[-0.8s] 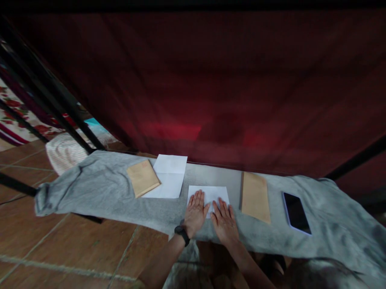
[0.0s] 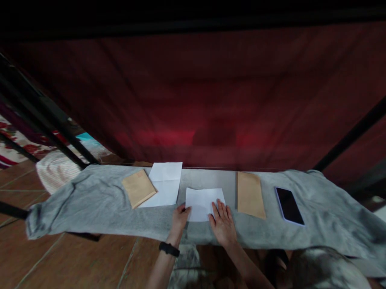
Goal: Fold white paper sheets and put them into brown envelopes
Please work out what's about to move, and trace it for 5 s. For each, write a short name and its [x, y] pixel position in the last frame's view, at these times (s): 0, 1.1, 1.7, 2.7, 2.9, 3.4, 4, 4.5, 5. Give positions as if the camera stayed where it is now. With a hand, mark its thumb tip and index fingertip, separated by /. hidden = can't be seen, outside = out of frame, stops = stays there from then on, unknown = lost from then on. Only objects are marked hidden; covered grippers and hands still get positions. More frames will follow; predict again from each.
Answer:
left hand: [192, 205]/[190, 207] [187, 232]/[196, 222] [193, 213]/[194, 217] [194, 199]/[191, 200] [194, 199]/[192, 199] [193, 198]/[191, 198] [201, 221]/[199, 205] stops
right hand: [211, 216]/[213, 204] [224, 226]/[212, 218] [222, 216]/[220, 219] [220, 200]/[222, 194] [218, 200]/[219, 191] [208, 206]/[210, 195] stops

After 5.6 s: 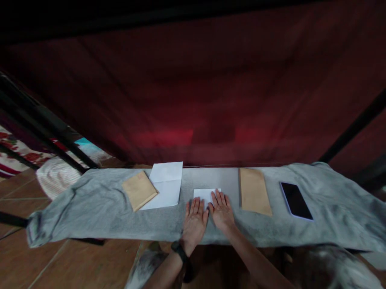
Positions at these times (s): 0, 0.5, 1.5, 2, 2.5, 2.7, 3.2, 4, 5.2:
left hand: [206, 212]/[205, 201] [206, 202]/[203, 192] [202, 202]/[199, 191] [198, 202]/[195, 192] [194, 196]/[193, 189] [197, 197]/[196, 191] [198, 192]/[199, 195] unknown
right hand: [211, 204]/[212, 193] [212, 204]/[212, 194] [210, 201]/[212, 191] [216, 205]/[220, 194] [206, 213]/[208, 201] [206, 213]/[208, 201] [209, 206]/[207, 194] [223, 203]/[224, 194] [214, 197]/[211, 191]

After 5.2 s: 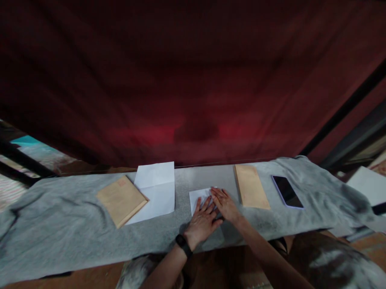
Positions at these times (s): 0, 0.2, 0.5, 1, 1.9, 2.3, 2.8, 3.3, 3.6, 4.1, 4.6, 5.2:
left hand: [222, 223]/[222, 209] [224, 225]/[224, 210] [220, 221]/[223, 208] [219, 208]/[223, 198] [217, 203]/[212, 190] [215, 208]/[210, 193] [213, 211]/[209, 196] [205, 207]/[205, 194] [201, 206]/[198, 194] [196, 206]/[191, 195] [212, 213]/[212, 199] [215, 214]/[212, 200]
right hand: [214, 198]/[209, 193] [214, 194]/[209, 189] [220, 209]/[215, 200] [222, 218]/[217, 207] [224, 220]/[218, 210] [225, 220]/[218, 209] [224, 221]/[219, 210] [208, 206]/[205, 195] [209, 205]/[208, 193] [218, 204]/[220, 192] [218, 217]/[217, 204] [212, 200]/[210, 191]

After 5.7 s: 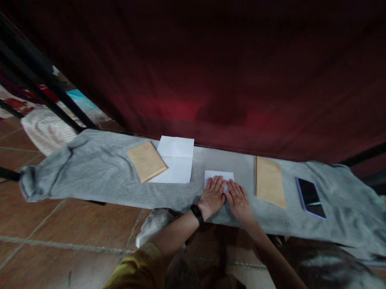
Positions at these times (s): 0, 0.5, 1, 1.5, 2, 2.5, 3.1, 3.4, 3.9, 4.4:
left hand: [226, 195]/[226, 183] [228, 191]/[229, 181] [224, 186]/[222, 174] [230, 187]/[230, 177] [233, 187]/[233, 177] [233, 187]/[232, 177] [225, 185]/[220, 174] [215, 184]/[210, 173] [238, 188]/[236, 179] [214, 182]/[212, 172]

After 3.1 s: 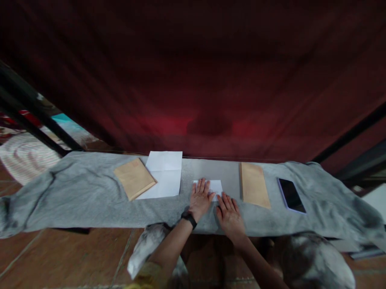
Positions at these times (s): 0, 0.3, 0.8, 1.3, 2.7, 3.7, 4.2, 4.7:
folded white paper sheet: [207, 191] [209, 190] [208, 191] [209, 190] [218, 191] [214, 207] [214, 205] [229, 193]
brown envelope: [134, 178] [134, 178] [134, 178] [134, 178] [134, 178] [135, 179] [174, 193] [200, 204]
left hand: [213, 194]/[209, 183] [204, 194]/[199, 183] [226, 194]/[224, 186] [203, 192]/[200, 182] [198, 194]/[197, 190] [140, 196]/[145, 191] [188, 212]/[194, 203] [220, 228]/[221, 200]
right hand: [219, 209]/[218, 197] [218, 208]/[218, 197] [219, 209]/[218, 198] [218, 208]/[218, 196] [222, 201]/[215, 196] [227, 208]/[225, 205] [225, 208]/[220, 203] [225, 207]/[221, 211]

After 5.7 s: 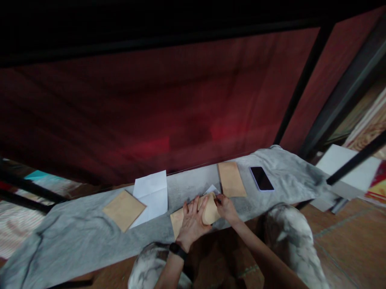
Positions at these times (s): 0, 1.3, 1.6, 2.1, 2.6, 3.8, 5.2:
brown envelope: [195, 216] [189, 219] [193, 219] [192, 220] [185, 211] [184, 210] [192, 211]
left hand: [209, 226]/[206, 199] [209, 226]/[207, 201] [205, 234]/[202, 203] [205, 236]/[201, 205] [195, 223]/[191, 198] [191, 220]/[185, 196] [196, 224]/[192, 198]
right hand: [216, 202]/[214, 202] [205, 208]/[204, 207] [211, 209]/[209, 208] [213, 210]/[213, 211] [213, 196]/[211, 196] [228, 185]/[228, 188] [209, 196]/[208, 200]

